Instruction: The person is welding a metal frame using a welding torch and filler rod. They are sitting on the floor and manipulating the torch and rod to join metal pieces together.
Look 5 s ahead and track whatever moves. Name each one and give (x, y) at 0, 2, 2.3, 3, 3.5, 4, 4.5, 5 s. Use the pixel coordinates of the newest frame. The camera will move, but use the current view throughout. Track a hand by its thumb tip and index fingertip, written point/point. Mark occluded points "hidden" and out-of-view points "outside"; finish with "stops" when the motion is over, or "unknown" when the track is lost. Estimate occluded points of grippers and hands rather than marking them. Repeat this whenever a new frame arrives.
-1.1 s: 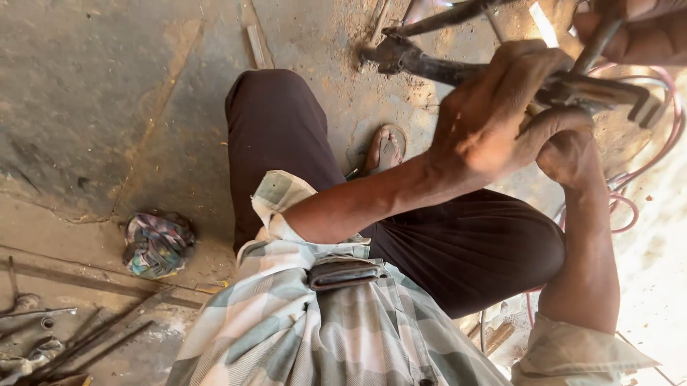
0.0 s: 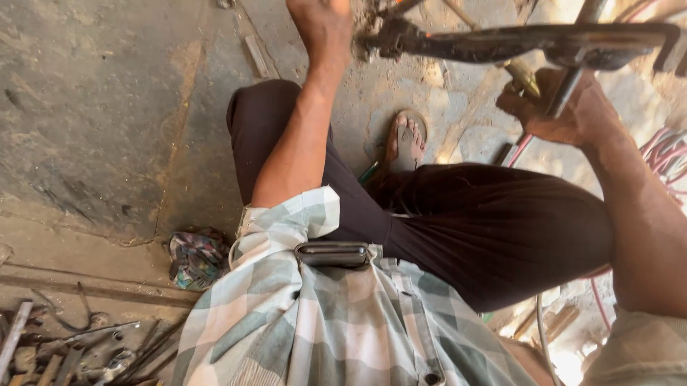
right hand: (503, 106)/(528, 109) (511, 91)/(528, 83) (510, 89)/(529, 84) (508, 89)/(527, 84) (505, 89)/(531, 87) (503, 89)/(525, 79) (503, 88)/(524, 82) (500, 91)/(516, 76)

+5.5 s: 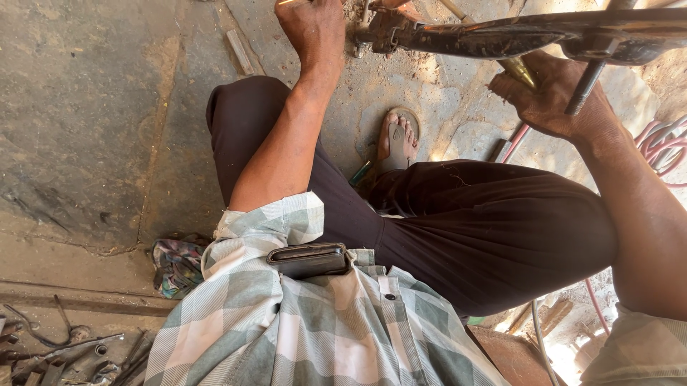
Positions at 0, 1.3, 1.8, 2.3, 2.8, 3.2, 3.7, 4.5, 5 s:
brass welding torch: (518, 71) (513, 68) (512, 70) (513, 69) (509, 70) (508, 66) (554, 56) (483, 48) (471, 54)
left hand: outside/(331, 2) outside outside outside outside outside outside outside outside
right hand: (493, 86)/(508, 72) (491, 85)/(511, 73) (491, 85)/(506, 69) (490, 85)/(510, 73) (488, 85)/(502, 71) (485, 84)/(497, 68) (534, 83)/(540, 67) (472, 62)/(478, 55) (459, 63)/(469, 70)

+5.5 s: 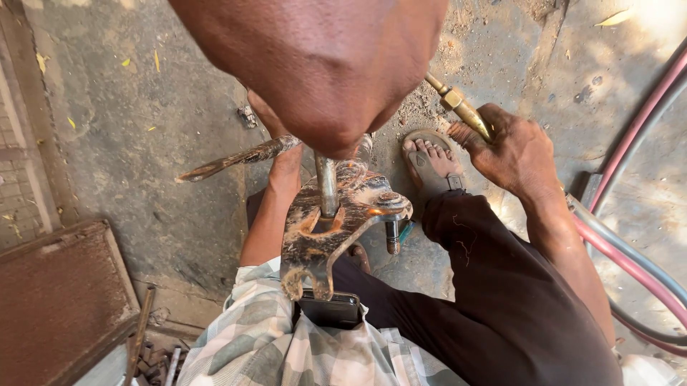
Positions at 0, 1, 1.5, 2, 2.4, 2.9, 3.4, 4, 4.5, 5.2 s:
left hand: (324, 134)/(320, 129) (309, 176)/(306, 153) (283, 175)/(278, 139) (265, 164)/(255, 110) (283, 168)/(283, 159) (267, 169)/(280, 124) (391, 162)/(409, 169) (346, 159)/(370, 162) (342, 159)/(369, 160) (305, 132)/(316, 119)
right hand: (452, 130)/(474, 125) (447, 136)/(475, 133) (448, 137)/(476, 136) (448, 137)/(470, 139) (450, 139)/(468, 143) (447, 139)/(464, 143) stops

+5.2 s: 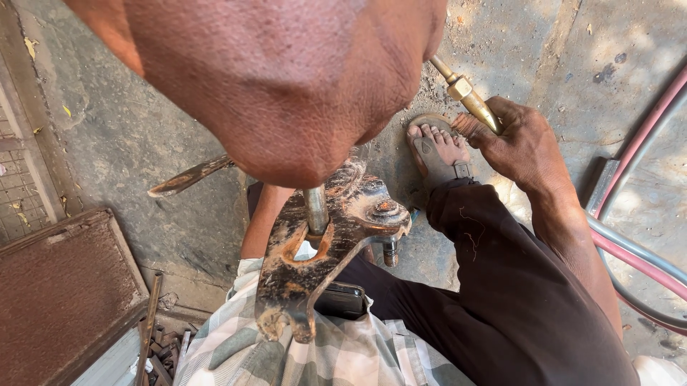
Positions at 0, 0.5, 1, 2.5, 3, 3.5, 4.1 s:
brass welding torch: (476, 105) (476, 105) (476, 105) hidden hidden hidden (651, 149)

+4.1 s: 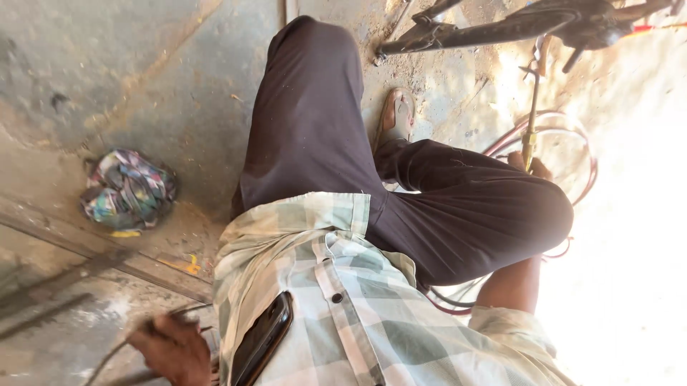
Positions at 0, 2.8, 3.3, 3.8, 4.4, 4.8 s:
brass welding torch: (529, 145) hidden hidden (505, 94) (494, 82) (496, 84)

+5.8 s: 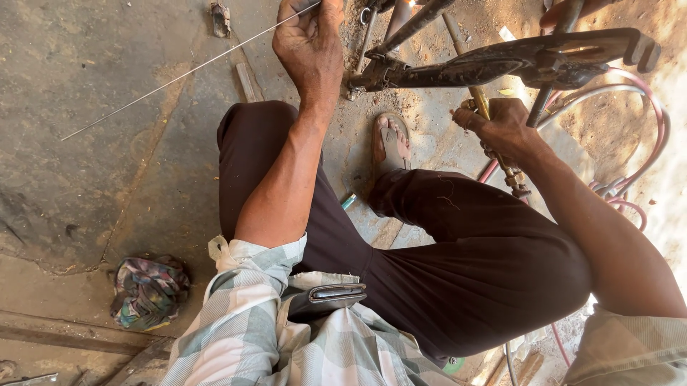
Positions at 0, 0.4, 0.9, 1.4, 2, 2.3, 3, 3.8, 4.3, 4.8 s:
right hand: (457, 116)/(468, 124) (460, 104)/(468, 114) stops

